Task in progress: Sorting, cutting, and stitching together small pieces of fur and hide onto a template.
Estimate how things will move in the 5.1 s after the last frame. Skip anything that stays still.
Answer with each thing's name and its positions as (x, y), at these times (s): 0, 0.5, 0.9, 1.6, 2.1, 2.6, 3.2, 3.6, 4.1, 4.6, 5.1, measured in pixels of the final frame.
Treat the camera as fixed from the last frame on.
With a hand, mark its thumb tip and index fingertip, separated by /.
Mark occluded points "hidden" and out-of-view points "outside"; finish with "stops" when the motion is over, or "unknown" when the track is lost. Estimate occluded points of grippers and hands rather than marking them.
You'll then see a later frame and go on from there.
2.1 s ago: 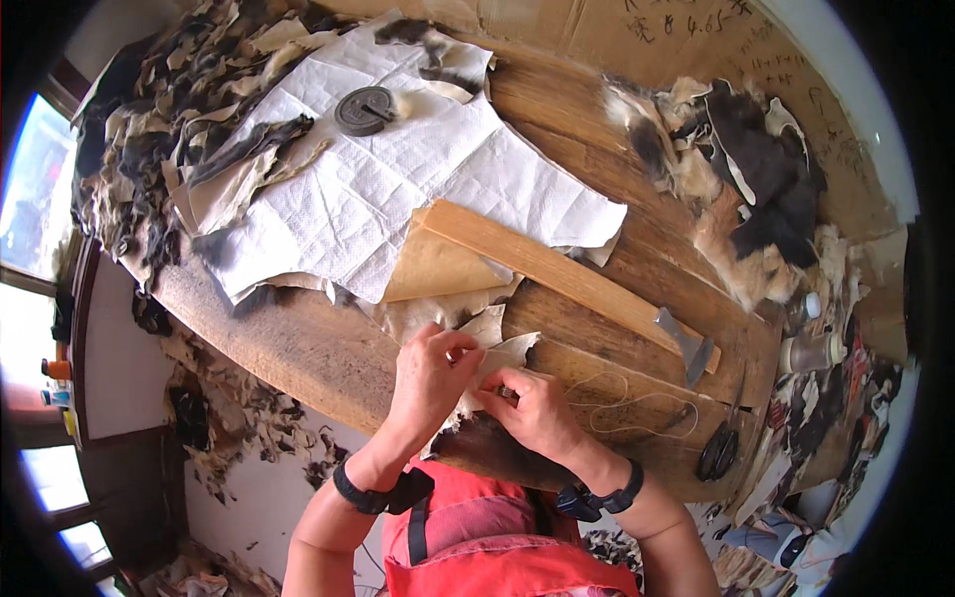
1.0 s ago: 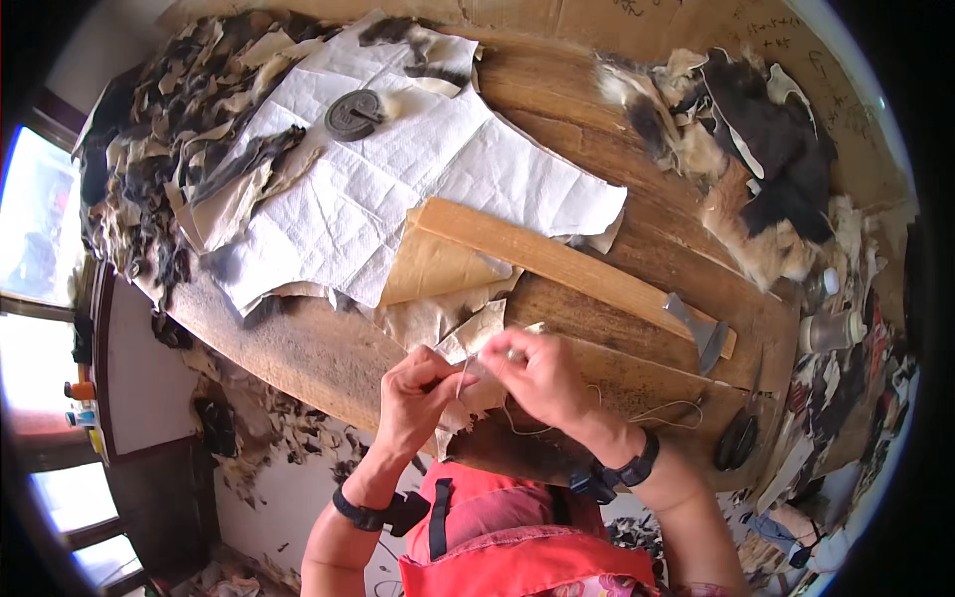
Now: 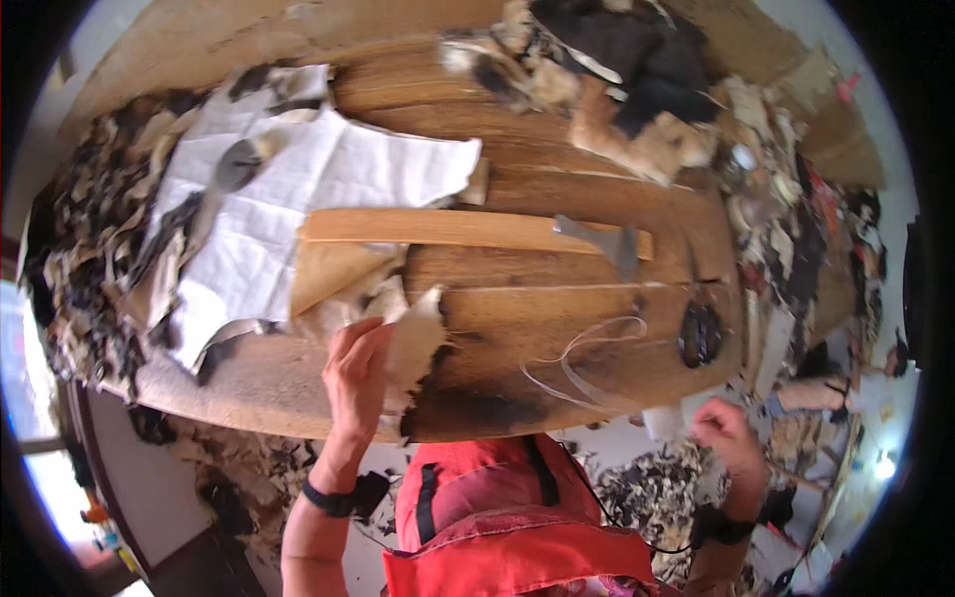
metal fur knife: (609, 243) (609, 243) (609, 243) (572, 248) (580, 219) (367, 295) (387, 358) (383, 339) (410, 361) (350, 341) (358, 355)
white vest-shaped template: (284, 201) (284, 201) (282, 207) (284, 225) stops
large stitched dark fur panel: (395, 328) (356, 347) (356, 347) (356, 347) (363, 387) (347, 400) (336, 407) (337, 396) (356, 374) (376, 351) (395, 330)
left hand: (381, 347)/(388, 328) (430, 353)/(385, 294) (333, 321)/(296, 287) (364, 379)/(367, 358) (372, 387)/(371, 390) (371, 383)/(371, 388) (373, 381)/(372, 381) (374, 382)/(367, 381) (325, 388)/(298, 361) (414, 376)/(411, 334) (390, 335)/(372, 342)
right hand: (698, 432)/(701, 429) (680, 427)/(681, 422) (597, 303)/(600, 268) (574, 271)/(570, 234) (583, 235)/(593, 234) (359, 281)/(356, 315) (377, 352)/(373, 360) (371, 350)/(366, 356) (391, 359)/(404, 380) (345, 381)/(342, 328) (437, 316)/(433, 287)

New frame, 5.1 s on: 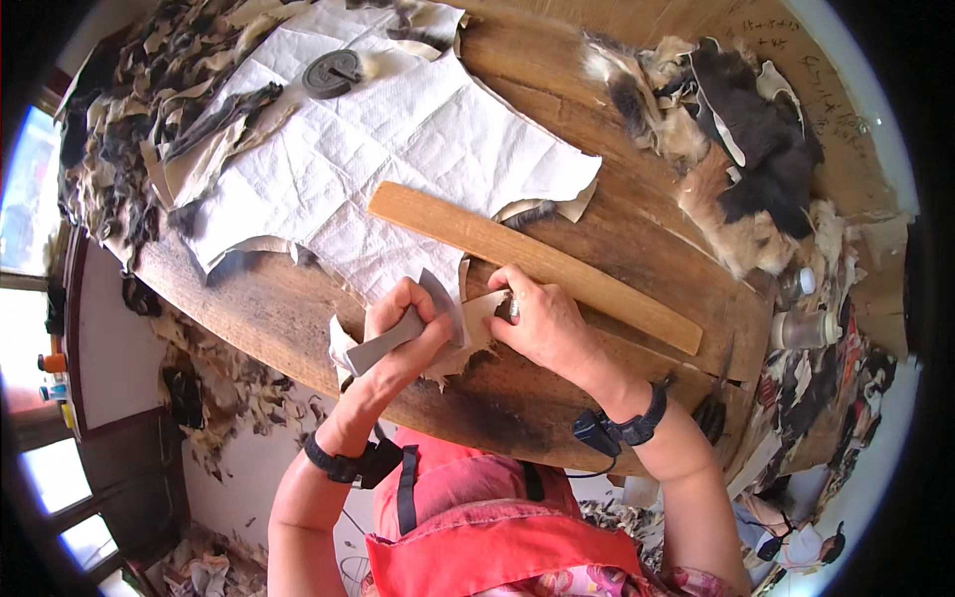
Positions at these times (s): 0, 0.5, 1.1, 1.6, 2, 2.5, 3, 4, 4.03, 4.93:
metal fur knife: (406, 328) (420, 333) (427, 324) (428, 355) (400, 312) (435, 318) (457, 309) (419, 332) (412, 331) (365, 393)
large stitched dark fur panel: (470, 328) (478, 331) (472, 340) (462, 349) (454, 355) (445, 362) (441, 362) hidden hidden hidden
small pointed hide offcut: hidden hidden hidden (510, 419) (524, 421) (538, 423) (538, 423) (538, 423) (538, 423) hidden
left hand: (443, 318)/(423, 318) (454, 324)/(438, 321) (455, 311)/(447, 309) (463, 338)/(450, 336) (441, 326)/(428, 317) (444, 342)/(449, 332) (474, 343)/(472, 333) (439, 356)/(444, 348) (432, 359)/(437, 351) (425, 415)/(446, 398)
right hand: (493, 316)/(501, 286) (491, 318)/(504, 292) (488, 305)/(482, 302) (521, 416)/(525, 409) (520, 388)/(524, 381) (479, 360)/(480, 362) (475, 362)/(484, 356) (474, 364)/(483, 360) (471, 368)/(479, 364) (380, 424)/(403, 378)

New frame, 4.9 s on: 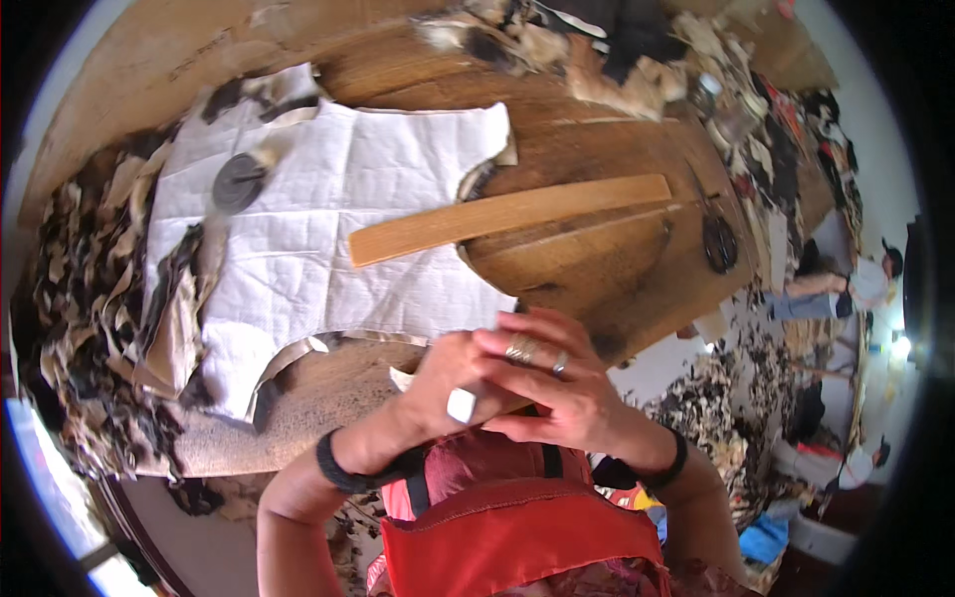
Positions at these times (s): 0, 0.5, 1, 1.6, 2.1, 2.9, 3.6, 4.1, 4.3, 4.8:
metal fur knife: (466, 403) (558, 203) (653, 164) hidden hidden hidden hidden hidden hidden (405, 49)
long wooden ruler: (515, 210) (511, 207) (590, 99) (632, 134) stops
white vest-shaped template: (306, 231) (306, 231) (306, 231) (306, 231) (306, 231) (306, 231) (306, 231) (306, 231) (306, 231) (277, 221)
small dark and white fur scraps: (254, 99) (254, 99) (254, 99) (254, 99) (254, 99) (245, 100) (107, 194) stops
left hand: (521, 384)/(526, 358) (423, 422)/(409, 393) (486, 362)/(453, 304) (479, 367)/(453, 317) (203, 308)/(171, 277) (115, 209)/(97, 187) (224, 189)/(207, 159) (276, 217)/(260, 157) (246, 203)/(227, 160) (201, 205)/(177, 194)
right hand: (496, 415)/(489, 363) (546, 219)/(548, 186) (631, 179)/(644, 158) (405, 117)/(394, 108) (409, 61)/(400, 55) (248, 114)/(244, 98) (264, 199)/(247, 158) (342, 231)/(330, 186) (346, 231)/(333, 189) (319, 204)/(307, 165)

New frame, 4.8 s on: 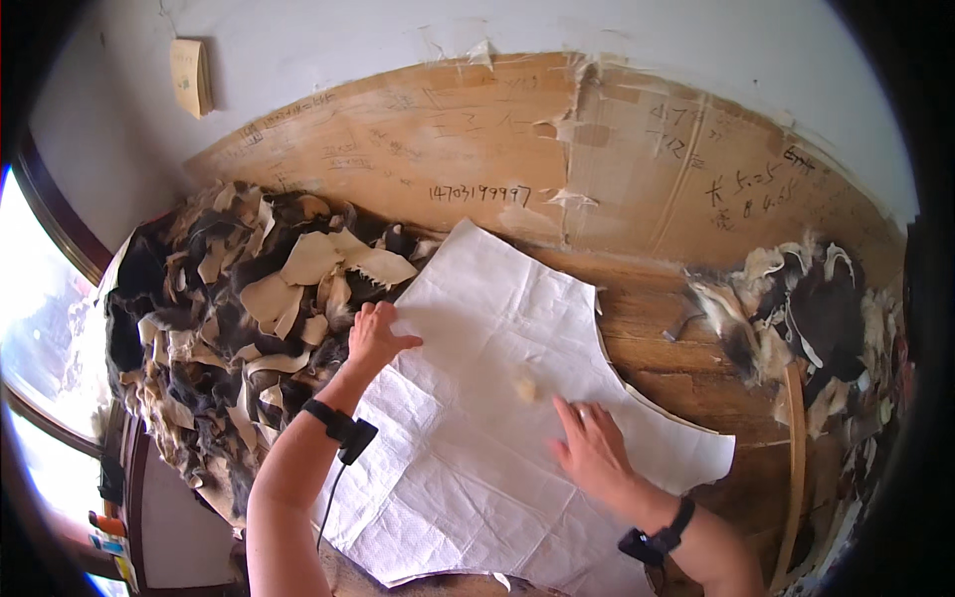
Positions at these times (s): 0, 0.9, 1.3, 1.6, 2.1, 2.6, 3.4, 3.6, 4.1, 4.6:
white vest-shaped template: (492, 418) (450, 493) (471, 497) (341, 435) (217, 226) (208, 234) stops
large stitched dark fur panel: hidden (529, 378) (529, 378) (529, 378) (529, 378) (503, 448) (519, 453) (545, 435) (552, 426) (559, 431)
left hand: (417, 345)/(395, 314) (302, 417)/(318, 415) (432, 434)/(427, 403) (246, 322)/(255, 324) (224, 277)/(217, 264) (296, 448)/(292, 435) (318, 313)/(336, 313) (387, 284)/(399, 284) (434, 329)/(434, 322) (542, 347)/(546, 344)
right hand: (552, 445)/(558, 402) outside (734, 588)/(749, 572) outside/(703, 590) outside/(606, 589) (615, 583)/(617, 563) (711, 554)/(712, 544) (719, 491)/(724, 486) (734, 477)/(742, 467) (633, 404)/(638, 397)

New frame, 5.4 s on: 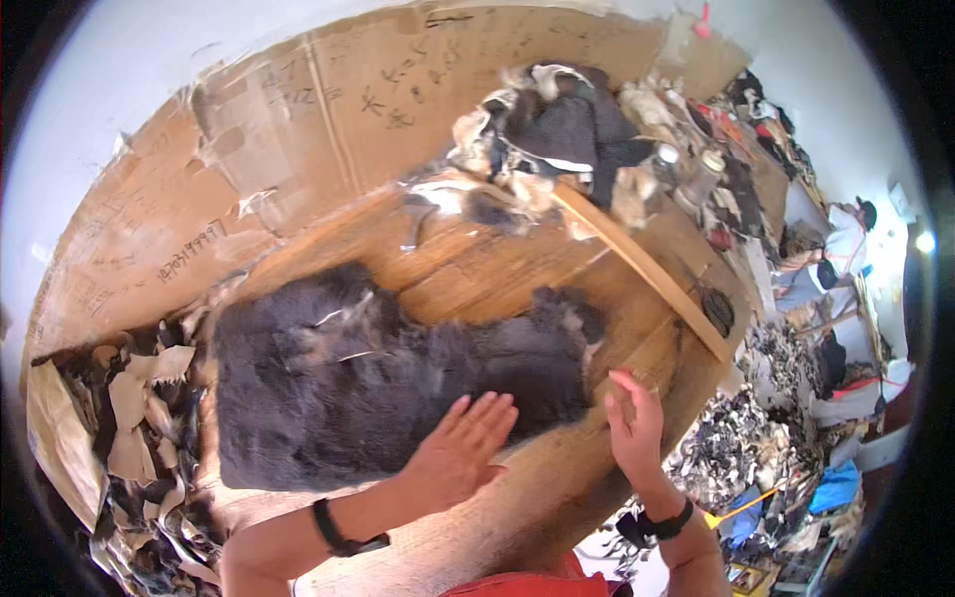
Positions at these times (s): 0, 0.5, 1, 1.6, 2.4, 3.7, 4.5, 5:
long wooden ruler: (649, 269) (649, 269) (649, 269) (649, 269) (649, 269) (649, 269) (649, 269) (634, 254)
large stitched dark fur panel: (388, 388) (413, 389) (466, 460) (467, 448) (526, 371) (526, 371) (489, 427) (671, 227)
irregular dark fur hide with white backing: (555, 124) (555, 124) (555, 124) (555, 124) (554, 125) (368, 228) (330, 299) (330, 299)
left hand: (479, 451)/(485, 397) (558, 369)/(559, 332) (209, 492)/(205, 442) (276, 497)/(257, 484) (291, 465)/(272, 455) (292, 475)/(282, 469) (261, 453)/(255, 430) (531, 77)/(489, 64)
right hand: (612, 401)/(616, 379) (590, 454)/(595, 425) (596, 307)/(581, 291) (553, 342)/(565, 323) (595, 157)/(586, 173) (414, 313)/(424, 315) (580, 353)/(576, 352) (801, 247)/(797, 245)

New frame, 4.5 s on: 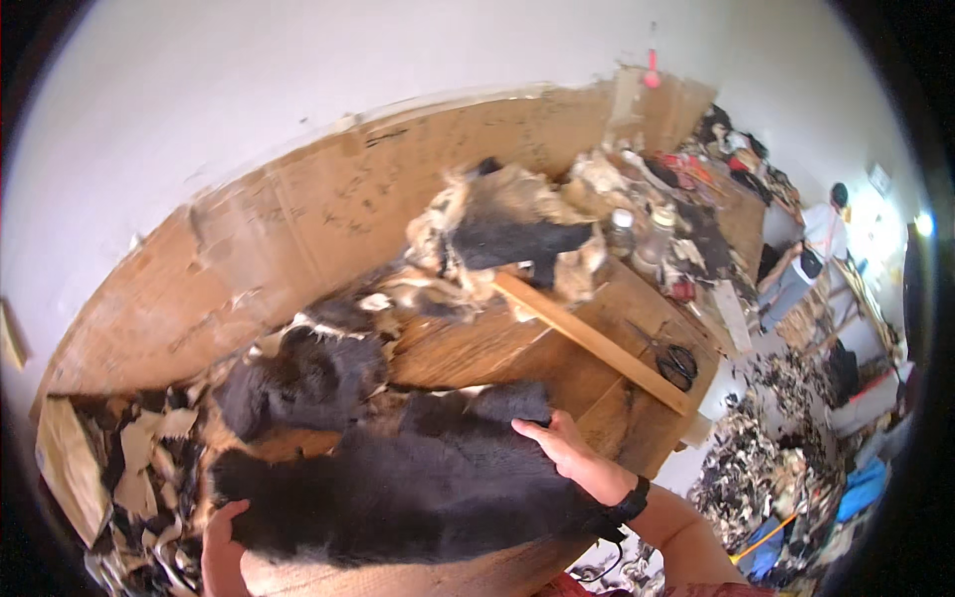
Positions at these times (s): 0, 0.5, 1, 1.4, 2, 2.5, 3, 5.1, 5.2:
long wooden ruler: (597, 343) (578, 330) (554, 313) (566, 360) stops
large stitched dark fur panel: (418, 485) (593, 298) (582, 279) (582, 279) (582, 279) (582, 279) (582, 279) hidden hidden
irregular dark fur hide with white backing: (303, 381) (303, 381) (298, 368) (372, 451) (313, 472) (391, 546) (388, 577) (260, 392) (285, 438)
left hand: (245, 500)/(241, 483) (427, 195)/(403, 183) (344, 406)/(326, 392) (352, 479)/(344, 479) (225, 570)/(228, 577) (377, 584)/(368, 558) outside (155, 450)/(167, 438) (195, 516)/(196, 499)
right hand: (518, 422)/(518, 422) (745, 282)/(746, 279) (595, 352)/(594, 330) (440, 419)/(447, 405) (474, 352)/(467, 324) (452, 559)/(423, 520) outside/(452, 589) (492, 217)/(494, 207) (570, 315)/(570, 296)

